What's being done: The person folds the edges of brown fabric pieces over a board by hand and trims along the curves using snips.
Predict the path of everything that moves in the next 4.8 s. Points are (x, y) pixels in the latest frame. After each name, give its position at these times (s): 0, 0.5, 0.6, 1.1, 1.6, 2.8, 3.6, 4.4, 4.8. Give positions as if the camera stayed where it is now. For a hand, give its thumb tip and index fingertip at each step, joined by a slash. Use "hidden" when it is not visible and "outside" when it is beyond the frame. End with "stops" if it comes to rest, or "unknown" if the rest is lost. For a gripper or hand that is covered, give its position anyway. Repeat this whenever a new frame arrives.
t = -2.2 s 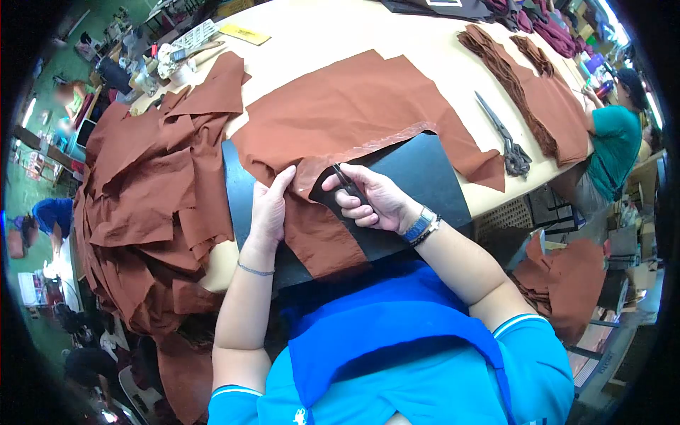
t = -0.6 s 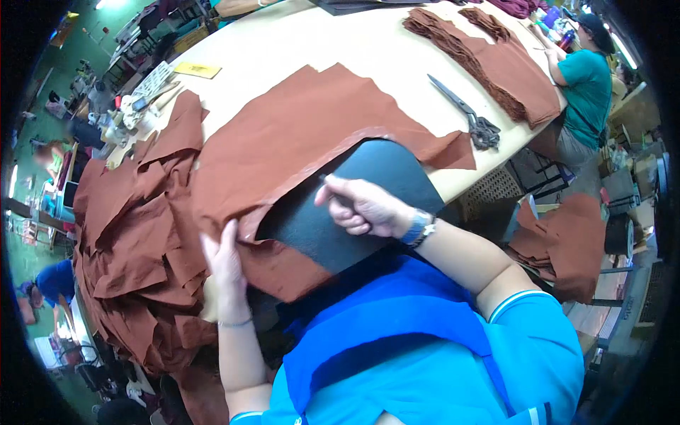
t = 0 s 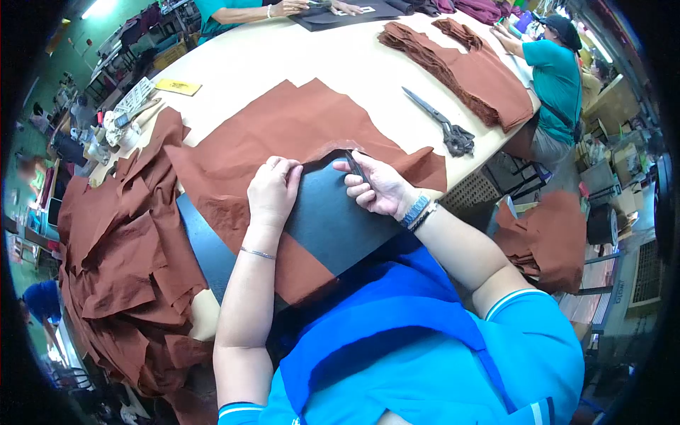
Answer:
brown fabric piece: (282, 130) (281, 128) (278, 128) (279, 126) (278, 125) (278, 151) (274, 242) (317, 254) (312, 247)
small black snips: (355, 168) (349, 161) (349, 164) (348, 161) (350, 166) hidden (415, 115) stops
left hand: (300, 168)/(296, 167) (296, 166)/(294, 166) (295, 165)/(292, 165) (296, 166)/(293, 166) (294, 165)/(291, 164) (292, 211)/(277, 202) (281, 276)/(226, 225) (334, 196)/(321, 178) (293, 188)/(304, 182)
right hand: (354, 153)/(337, 167) (347, 146)/(333, 159) (348, 149)/(333, 162) (348, 148)/(335, 161) (347, 151)/(336, 163) (394, 110)/(393, 114) (375, 177)/(372, 156) (342, 173)/(325, 168) (349, 174)/(335, 173)

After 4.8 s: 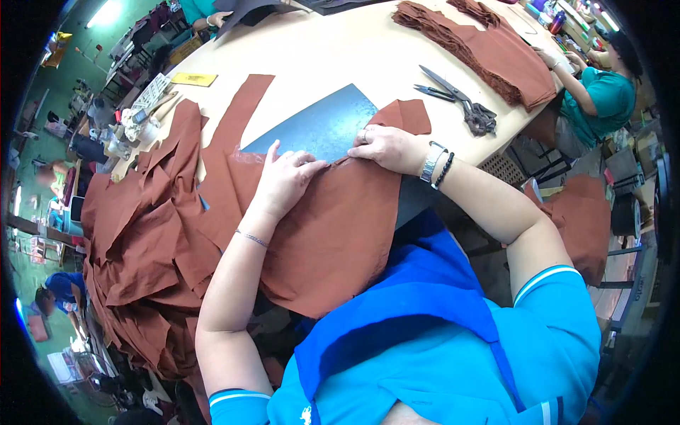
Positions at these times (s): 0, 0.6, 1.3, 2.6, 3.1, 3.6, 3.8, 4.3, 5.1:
brown fabric piece: (331, 228) (323, 228) (315, 228) (364, 211) (361, 221) (345, 238) (339, 245) (333, 253) (317, 258)
left hand: (311, 170)/(322, 164) (296, 170)/(306, 164) (284, 164)/(290, 160) (317, 194)/(315, 182) (314, 204)/(313, 193) (303, 225)/(302, 217) (297, 234)/(295, 226) (293, 239)/(292, 235) (272, 252)/(273, 247)
right hand: (367, 155)/(353, 154) (353, 174)/(336, 161) (330, 167)/(306, 159) (344, 158)/(329, 147) (345, 204)/(322, 162) (328, 224)/(308, 197) (330, 231)/(307, 202) (325, 241)/(301, 217) (323, 240)/(291, 232)

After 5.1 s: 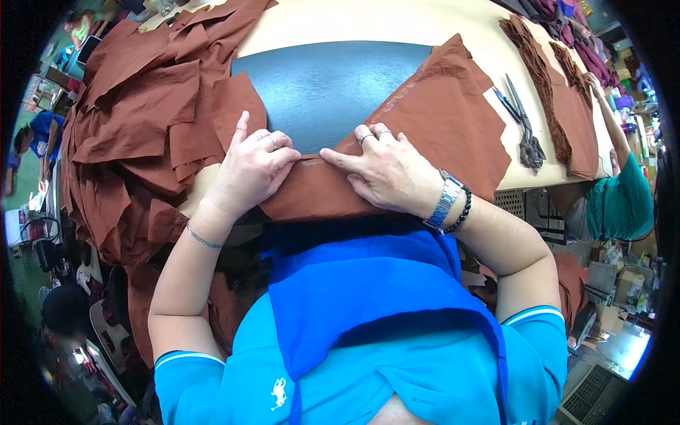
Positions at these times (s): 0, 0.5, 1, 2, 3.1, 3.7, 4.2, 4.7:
brown fabric piece: (329, 191) (322, 190) (331, 185) (172, 284) (172, 319) (154, 317) stops
brown fabric piece: hidden hidden hidden (119, 145) (119, 145) (119, 145) (326, 38) (369, 112)
left hand: (288, 162)/(293, 158) (284, 164)/(289, 156) (295, 232)/(299, 242) (89, 334)/(87, 317) (165, 273)/(165, 277) (134, 94)/(112, 75) (313, 49)/(313, 34) (361, 149)/(362, 144)
right hand: (354, 175)/(325, 151) (358, 177)/(318, 153) (355, 198)/(340, 143) (375, 91)/(369, 75) (375, 100)/(371, 87) (374, 103)/(373, 88) (384, 96)/(389, 60) (438, 124)/(444, 98)

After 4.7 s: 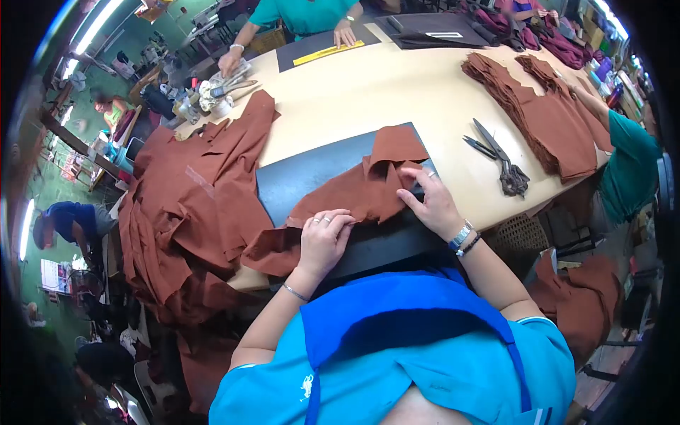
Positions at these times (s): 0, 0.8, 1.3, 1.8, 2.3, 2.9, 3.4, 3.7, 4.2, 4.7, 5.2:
brown fabric piece: (356, 197) (366, 239) (356, 233) (298, 116) (337, 148) (342, 141) (334, 147) (324, 145) (335, 145) stops
small black snips: (480, 148) (480, 148) (480, 148) (480, 148) (491, 160) (503, 173) (393, 151) (368, 137) (348, 199) (346, 210) (345, 209)
left hand: (352, 226)/(351, 222) (311, 263)/(303, 252) (237, 214)/(231, 213) (255, 193)/(253, 194) (297, 211)/(268, 200) (299, 203)/(303, 201) (311, 206)/(310, 199) (295, 210)/(293, 193) stops
right hand: (403, 193)/(404, 172) (437, 238)/(455, 221) (469, 173)/(470, 162) (441, 103)/(436, 89) (482, 164)/(483, 151) (504, 177)/(505, 161) (387, 159)/(394, 152) (360, 150)/(374, 136) (348, 193)/(343, 204) (341, 197)/(334, 215) (341, 197)/(334, 215)

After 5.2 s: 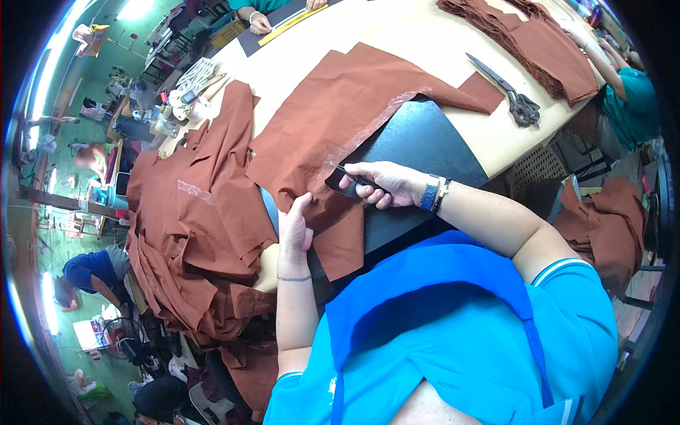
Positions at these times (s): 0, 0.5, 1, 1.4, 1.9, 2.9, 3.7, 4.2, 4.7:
brown fabric piece: (327, 112) (327, 110) (327, 111) (327, 111) (330, 109) (345, 100) (336, 100) (335, 102) (354, 111)
small black snips: (356, 177) (353, 177) (353, 179) (351, 179) (362, 181) (422, 122) (416, 122) (417, 125) (433, 123)
left hand: (308, 193)/(297, 178) (306, 194)/(296, 177) (306, 193)/(297, 176) (307, 194)/(297, 177) (310, 209)/(296, 190) (375, 129)/(373, 128) (373, 129)/(373, 127) (373, 129)/(372, 126) (348, 161)/(345, 126)
right hand: (348, 166)/(346, 187) (347, 166)/(344, 186) (346, 168)/(346, 188) (346, 169)/(346, 188) (354, 168)/(356, 186) (418, 110)/(408, 125) (413, 110)/(405, 123) (414, 113)/(405, 125) (433, 114)/(424, 128)

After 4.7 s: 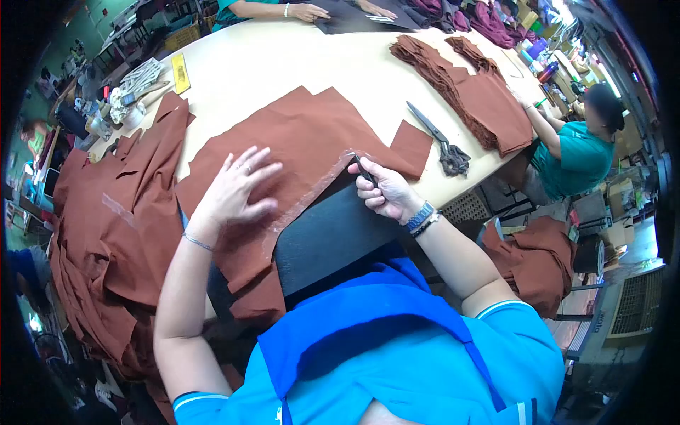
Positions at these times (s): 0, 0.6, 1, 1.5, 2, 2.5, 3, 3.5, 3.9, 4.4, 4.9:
brown fabric piece: (287, 149) (254, 182) (264, 252) (288, 240) (291, 240) (289, 238) (284, 234) (283, 236) (277, 228) (308, 211) (317, 227)
small black snips: (363, 170) (401, 154) (423, 144) stops
left hand: (274, 200)/(276, 164) (270, 215)/(249, 168) (269, 273)/(230, 227) (326, 214)/(311, 192) (303, 190)/(311, 187) (290, 189)/(305, 187) (278, 177)/(288, 176) (279, 176)/(287, 171) (242, 194)/(228, 176) (312, 272)/(281, 225) (297, 183)/(288, 165)
right hand: (364, 160)/(353, 173) (388, 161)/(393, 142) (375, 177)/(374, 170) (377, 139)/(374, 124) (343, 192)/(335, 186) (341, 202)/(325, 189) (329, 204)/(313, 187) (330, 199)/(311, 186) (354, 211)/(354, 201) (340, 185)/(339, 161) (316, 173)/(309, 154)

